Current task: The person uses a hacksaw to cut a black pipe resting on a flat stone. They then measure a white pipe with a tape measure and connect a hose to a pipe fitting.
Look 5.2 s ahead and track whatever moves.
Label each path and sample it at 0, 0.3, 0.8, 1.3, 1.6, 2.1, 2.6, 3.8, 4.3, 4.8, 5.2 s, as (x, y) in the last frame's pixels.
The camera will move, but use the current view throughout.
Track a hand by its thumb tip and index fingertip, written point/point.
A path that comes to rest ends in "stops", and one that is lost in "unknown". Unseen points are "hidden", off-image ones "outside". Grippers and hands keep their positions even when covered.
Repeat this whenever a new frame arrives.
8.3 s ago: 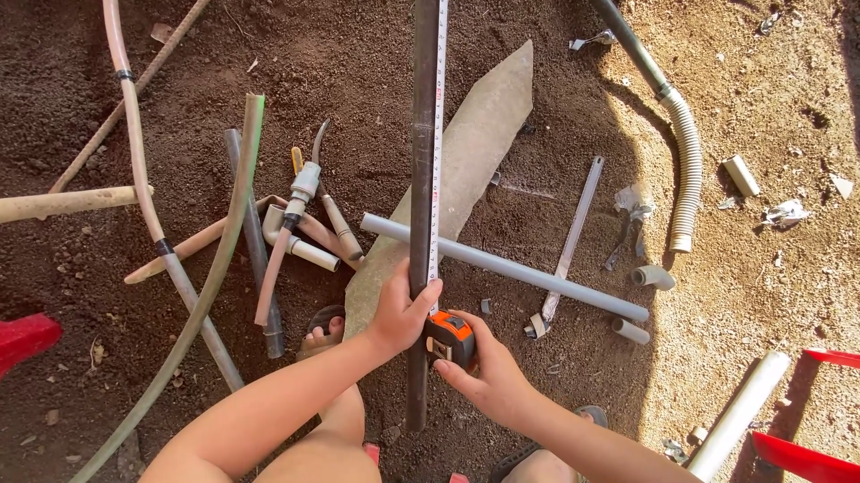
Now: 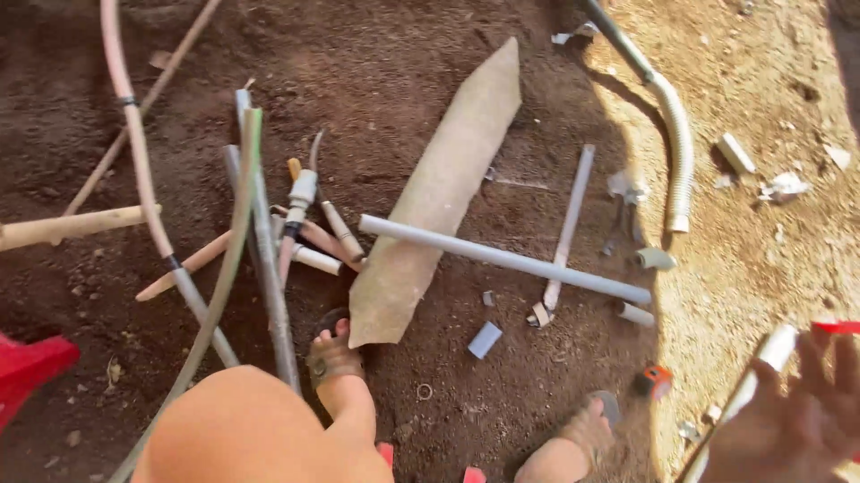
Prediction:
long dark gray pipe: (267, 268) (267, 268) (267, 268) (267, 268) (267, 268) (267, 268) (267, 268) (267, 268) (267, 268) (267, 268) (190, 269)
light gray PVC pipe: (504, 259) (504, 259) (504, 259) (491, 269) (493, 293) (472, 249) (459, 263) (450, 171) (318, 155) (305, 147) (305, 147)
short gray pipe piece: (637, 315) (637, 315) (637, 315) (625, 307) (637, 321) (641, 335) (649, 321) stops
corrugated hose joined to a gray pipe: (654, 82) (654, 82) (654, 82) (654, 82) (654, 82) (654, 82) (654, 82) (628, 68) (522, 109) (500, 119) (490, 124)
valve fitting with pink hose: (297, 211) (297, 211) (297, 211) (297, 211) (297, 211) (297, 211) (297, 211) (297, 211) (297, 211) (297, 211) (270, 211)
left hand: (336, 335)/(330, 335) (425, 362)/(452, 332) (373, 240)/(372, 205) (355, 276)/(343, 256) (358, 324)/(340, 313) (355, 335)/(348, 332) (350, 342)/(340, 342) (333, 319)/(327, 326) (321, 264)/(326, 276) (317, 273)/(316, 286) (254, 305)/(237, 312)
right hand: (790, 385)/outside (675, 332)/(720, 306) (604, 316)/(627, 285) (599, 330)/(610, 305) (606, 337)/(611, 326) (617, 340)/(632, 330) (644, 276)/(666, 256) (641, 221)/(632, 223) (584, 280)/(611, 243) (530, 285)/(527, 237) (516, 258)/(500, 225)

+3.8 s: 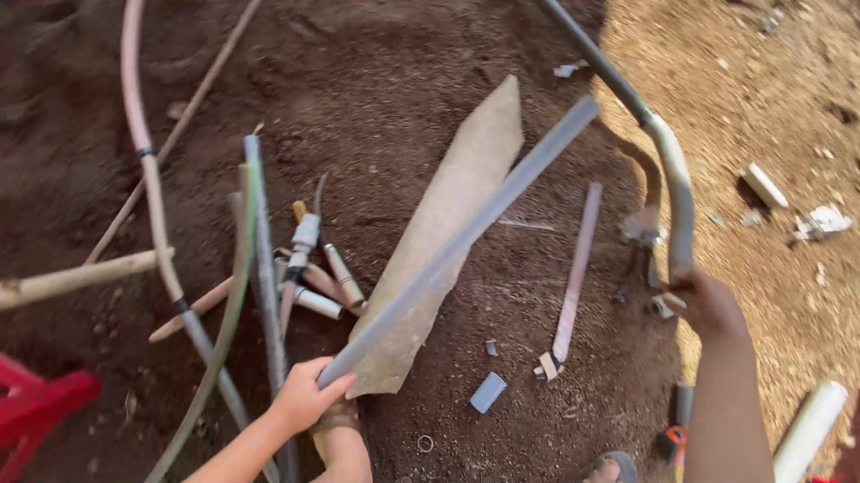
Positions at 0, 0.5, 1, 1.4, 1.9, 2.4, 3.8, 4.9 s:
long dark gray pipe: (270, 309) (270, 309) (270, 309) (231, 330) (244, 334) (270, 299) stops
light gray PVC pipe: (460, 241) (340, 223) (331, 213) stops
corrugated hose joined to a gray pipe: (652, 123) (534, 175) (510, 188) (497, 199) (439, 214) (487, 191) (551, 176) (544, 181)
valve fitting with pink hose: (298, 258) (298, 258) (298, 258) (294, 268) (296, 266) (274, 261) (437, 322) (429, 324)
left hand: (348, 383)/(343, 389) (339, 325)/(344, 334) (337, 329)/(337, 341) (277, 361)/(261, 367) (288, 361)/(269, 362) (254, 349)/(268, 375) (318, 389)/(315, 388) (299, 369)/(271, 364)
right hand: (680, 276)/(671, 277) (615, 345)/(644, 305) (555, 348)/(550, 295) (537, 322)/(518, 286) (478, 329)/(487, 328) (521, 304)/(529, 303) (517, 308)/(520, 290) (519, 319)/(519, 303)

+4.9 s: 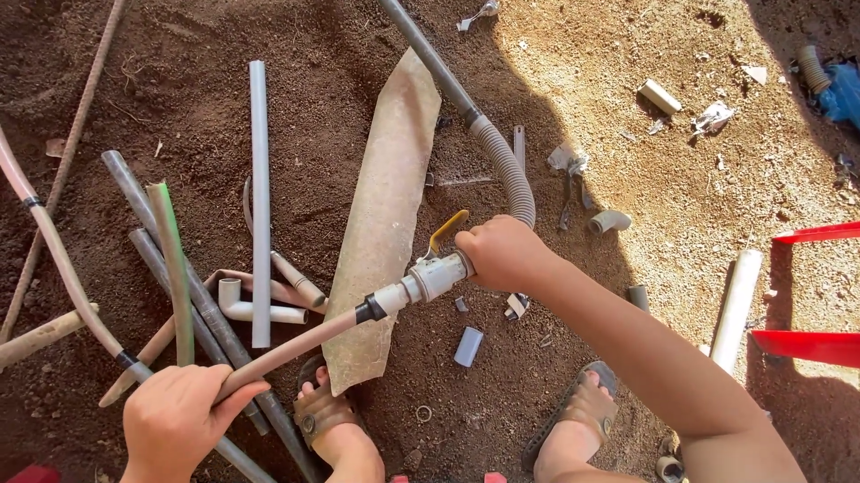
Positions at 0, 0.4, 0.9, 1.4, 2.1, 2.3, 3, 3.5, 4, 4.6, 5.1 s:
corrugated hose joined to a gray pipe: (478, 123) (478, 122) (481, 116) (474, 120) (444, 159) (444, 160) (467, 132) (473, 123) (473, 123) (480, 130) (464, 149)
valve fitting with pink hose: (391, 298) (393, 294) (390, 291) (386, 294) (402, 325) (403, 321) (394, 310) (401, 302) (403, 320) (377, 287) (388, 286)
left hand: (262, 380)/(228, 385) (262, 387)/(230, 397) (254, 377)/(234, 384) (253, 373)/(216, 382) (263, 393)/(224, 411) (269, 397)/(232, 416) (304, 386)/(271, 386) (371, 323)/(354, 321) (376, 345)/(368, 350) (351, 307)/(328, 297) (361, 304)/(332, 296)
right hand: (477, 272)/(473, 256) (472, 269)/(471, 251) (463, 251)/(470, 245) (471, 273)/(466, 257) (488, 324)/(481, 316) (486, 325)/(484, 316) (477, 299)/(471, 280) (472, 294)/(469, 264) (464, 272)/(470, 267) (462, 291)/(461, 274) (469, 297)/(460, 287)

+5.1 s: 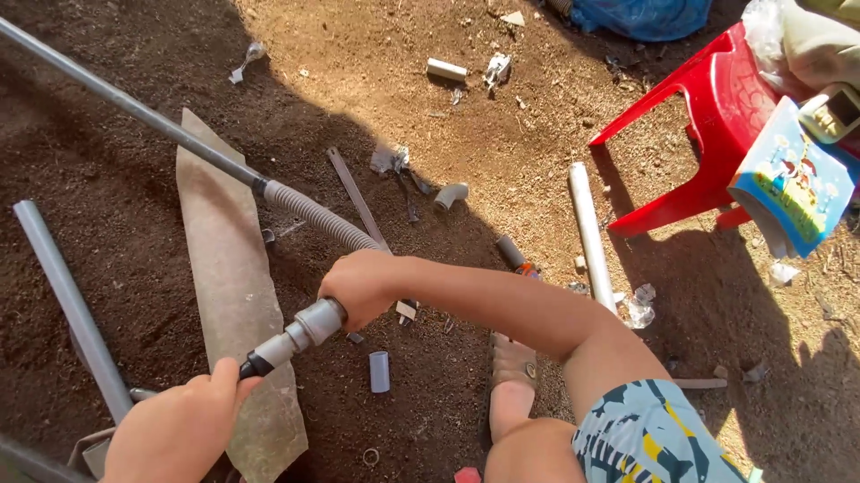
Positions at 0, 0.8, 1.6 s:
corrugated hose joined to a gray pipe: (270, 189) (283, 168) (272, 166)
valve fitting with pink hose: (277, 350) (253, 332) (266, 337)
left hand: (248, 387)/(211, 396) (258, 360)/(229, 303) (261, 341)/(254, 345)
right hand: (354, 320)/(342, 315) (331, 317)/(319, 303) (330, 307)/(317, 287)

